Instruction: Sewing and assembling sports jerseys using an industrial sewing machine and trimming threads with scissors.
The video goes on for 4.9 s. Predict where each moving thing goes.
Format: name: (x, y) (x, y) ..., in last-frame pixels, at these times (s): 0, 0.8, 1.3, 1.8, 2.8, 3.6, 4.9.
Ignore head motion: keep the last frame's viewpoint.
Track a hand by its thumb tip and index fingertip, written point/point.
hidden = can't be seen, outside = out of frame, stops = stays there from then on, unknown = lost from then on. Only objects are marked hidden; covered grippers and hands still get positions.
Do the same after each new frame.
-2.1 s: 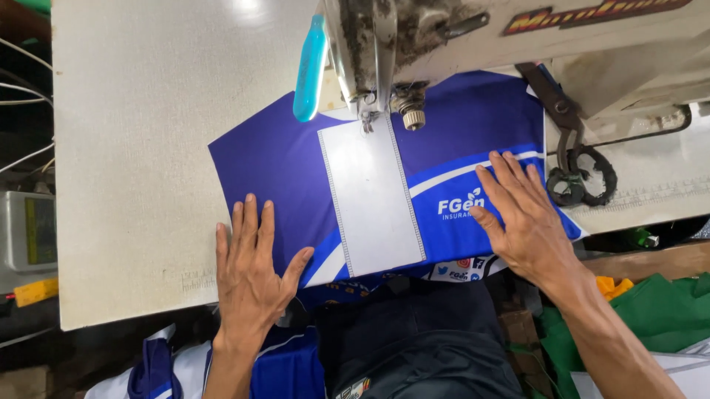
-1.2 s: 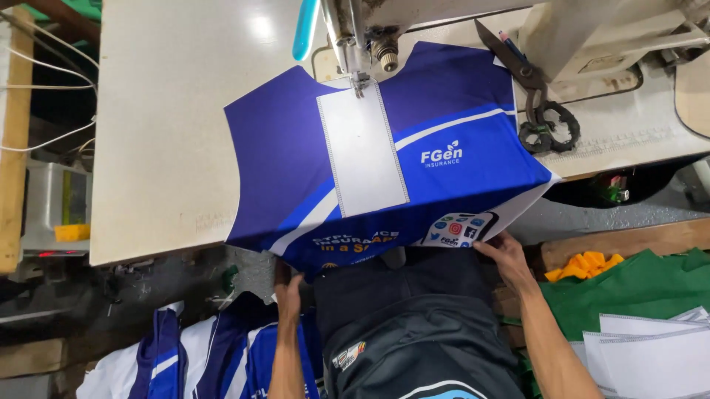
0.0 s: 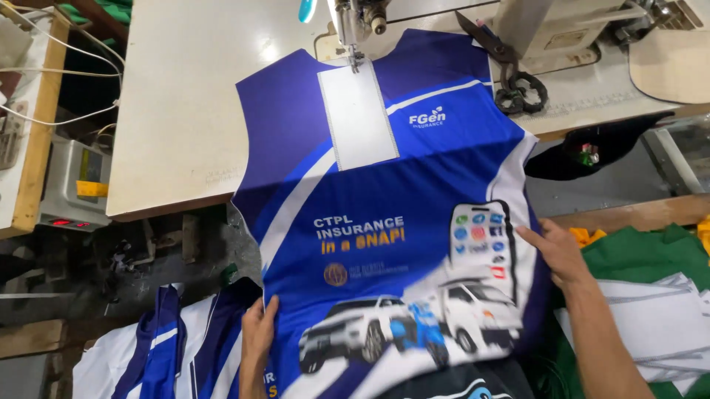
left hand: (276, 297)/(282, 296) (281, 200)/(265, 181) (226, 201)/(205, 186) (225, 196)/(207, 181) (270, 192)/(252, 171) (267, 191)/(245, 168) (344, 163)/(343, 163)
right hand: (518, 228)/(522, 227) (543, 139)/(551, 137) (503, 93)/(520, 85) (517, 77)/(533, 69) (478, 118)/(483, 100) (471, 87)/(474, 72) (391, 159)/(390, 155)

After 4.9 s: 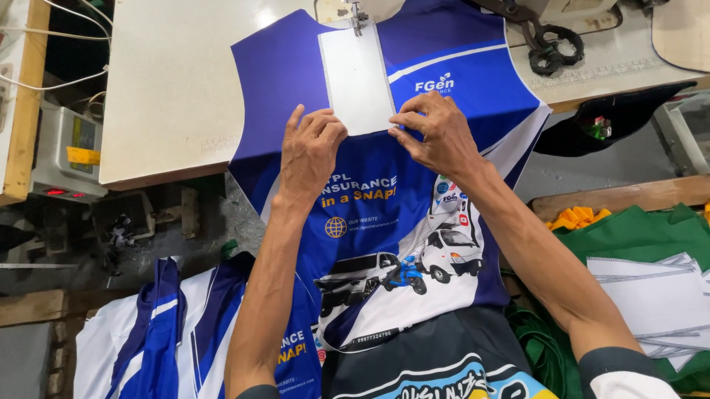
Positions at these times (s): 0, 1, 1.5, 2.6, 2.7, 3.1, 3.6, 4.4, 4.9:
blue and purple printed jersey front panel: (377, 172) (376, 171) (376, 158) (379, 131) (379, 130) (369, 126) (357, 107) (350, 93) (346, 81)
white rectangular placket fabric piece: (356, 81) (357, 82) (357, 78) (360, 94) (360, 93) (360, 75) (354, 46) (335, 24) (334, 14)
left hand: (344, 132)/(343, 132) (346, 141)/(348, 137) (343, 129)/(347, 118) (349, 125)/(347, 92) (347, 120)/(346, 89) (344, 105)/(344, 73) (337, 75)/(328, 65) (330, 51)/(330, 28) (331, 43)/(334, 20)
right hand: (394, 128)/(392, 123) (393, 133)/(392, 130) (390, 130)/(387, 124) (386, 123)/(386, 111) (387, 124)/(383, 110) (381, 98)/(380, 89) (374, 65)/(370, 59) (379, 56)/(371, 50) (468, 66)/(445, 41)

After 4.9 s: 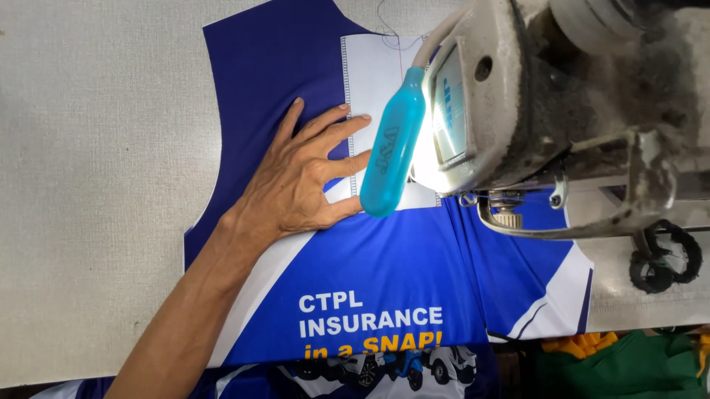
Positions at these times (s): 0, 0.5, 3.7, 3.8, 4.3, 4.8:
blue and purple printed jersey front panel: (383, 238) (383, 240) (457, 240) (457, 242) (416, 220) (387, 227)
white rectangular placket fabric piece: (375, 116) (371, 119) (362, 198) (362, 199) (387, 225) (430, 229)
left hand: (373, 199)/(382, 160) (368, 199)/(378, 159) (384, 210)/(396, 174) (381, 207)/(389, 176) (364, 252)/(348, 203) (318, 280)/(272, 220)

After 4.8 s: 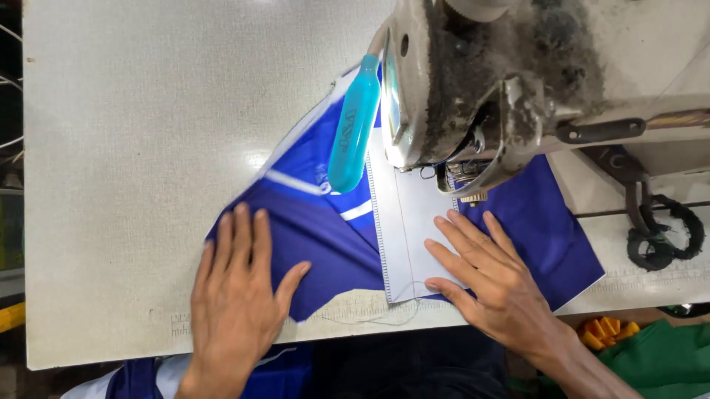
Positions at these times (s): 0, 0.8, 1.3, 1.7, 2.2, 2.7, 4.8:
blue and purple printed jersey front panel: (372, 216) (354, 209) (341, 194) (336, 135) (320, 100) (321, 104) (304, 55)
white rectangular placket fabric piece: (413, 216) (410, 212) (404, 203) (402, 176) (363, 105) (378, 143) (371, 47)
left hand: (308, 268)/(262, 213) (396, 278)/(385, 218) (391, 271)/(380, 209) (384, 226)/(368, 180) (370, 181)/(372, 139) (377, 188)/(367, 153) (383, 129)/(386, 86)
right hand: (429, 284)/(426, 244) (434, 276)/(418, 252) (428, 264)/(414, 244) (438, 225)/(414, 203) (430, 221)/(397, 191) (421, 226)/(411, 193) (694, 247)/(699, 233)

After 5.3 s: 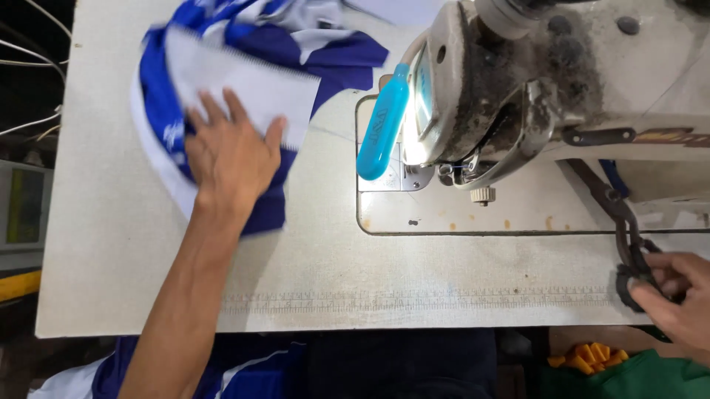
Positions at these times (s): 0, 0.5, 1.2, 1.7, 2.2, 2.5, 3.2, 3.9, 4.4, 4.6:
blue and purple printed jersey front panel: (238, 89) (171, 184) (182, 194) (225, 201) (236, 210) (220, 204) (274, 253) (402, 265) (414, 261) (420, 258)
white rectangular placket fabric piece: (244, 89) (217, 214) (261, 238) (315, 267) (323, 267) (316, 246) (330, 252) (398, 266) (396, 261) (409, 259)
large scissors with black wrapped handles: (621, 219) (377, 346) (496, 304) (590, 225) (595, 233) (605, 248) stops
left hand: (281, 119)/(226, 89) (282, 244)/(212, 214) (321, 278)/(251, 234) (241, 211)/(218, 177) (256, 212)/(232, 170) (258, 223)/(207, 182) (305, 252)/(298, 197) (372, 297)/(340, 240) (357, 174)/(334, 115) (406, 247)/(404, 209)
right hand: (633, 284)/(645, 267) (460, 381)/(425, 367) (510, 374)/(508, 350) (583, 286)/(616, 281) unknown

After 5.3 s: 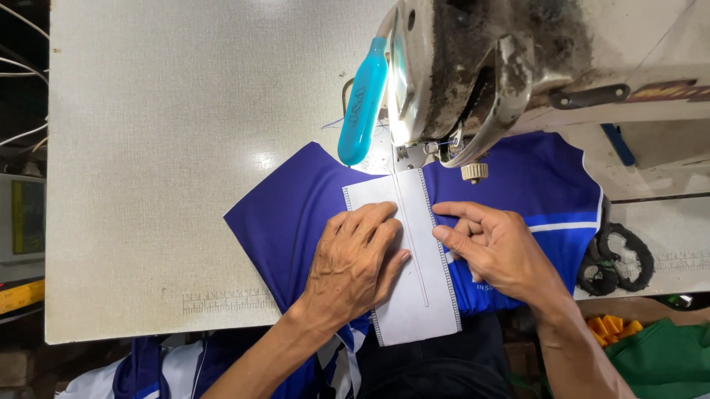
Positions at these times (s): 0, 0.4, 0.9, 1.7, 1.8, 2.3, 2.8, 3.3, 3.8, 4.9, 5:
blue and purple printed jersey front panel: (410, 255) (412, 255) (409, 255) (413, 252) (414, 252) (412, 254) (411, 257) (409, 249) (411, 239) stops
white rectangular placket fabric piece: (404, 257) (406, 255) (398, 257) (391, 263) (391, 263) (390, 265) (390, 266) (390, 256) (391, 239) stops
left hand: (407, 250)/(398, 229) (409, 249)/(407, 217) (418, 241)/(400, 221) (390, 219)/(375, 226) (389, 220)/(374, 226) (391, 212)/(399, 197) (396, 224)/(397, 191) (408, 241)/(397, 180) (410, 220)/(395, 159) stops
right hand: (440, 232)/(435, 214) (436, 229)/(435, 224) (425, 293)/(429, 251) (426, 235)/(405, 210) (427, 237)/(402, 212) (427, 241)/(402, 215) (426, 241)/(402, 217) (426, 234)/(432, 180) (429, 216)/(433, 165) (432, 216)/(437, 165) (433, 221)/(438, 166)

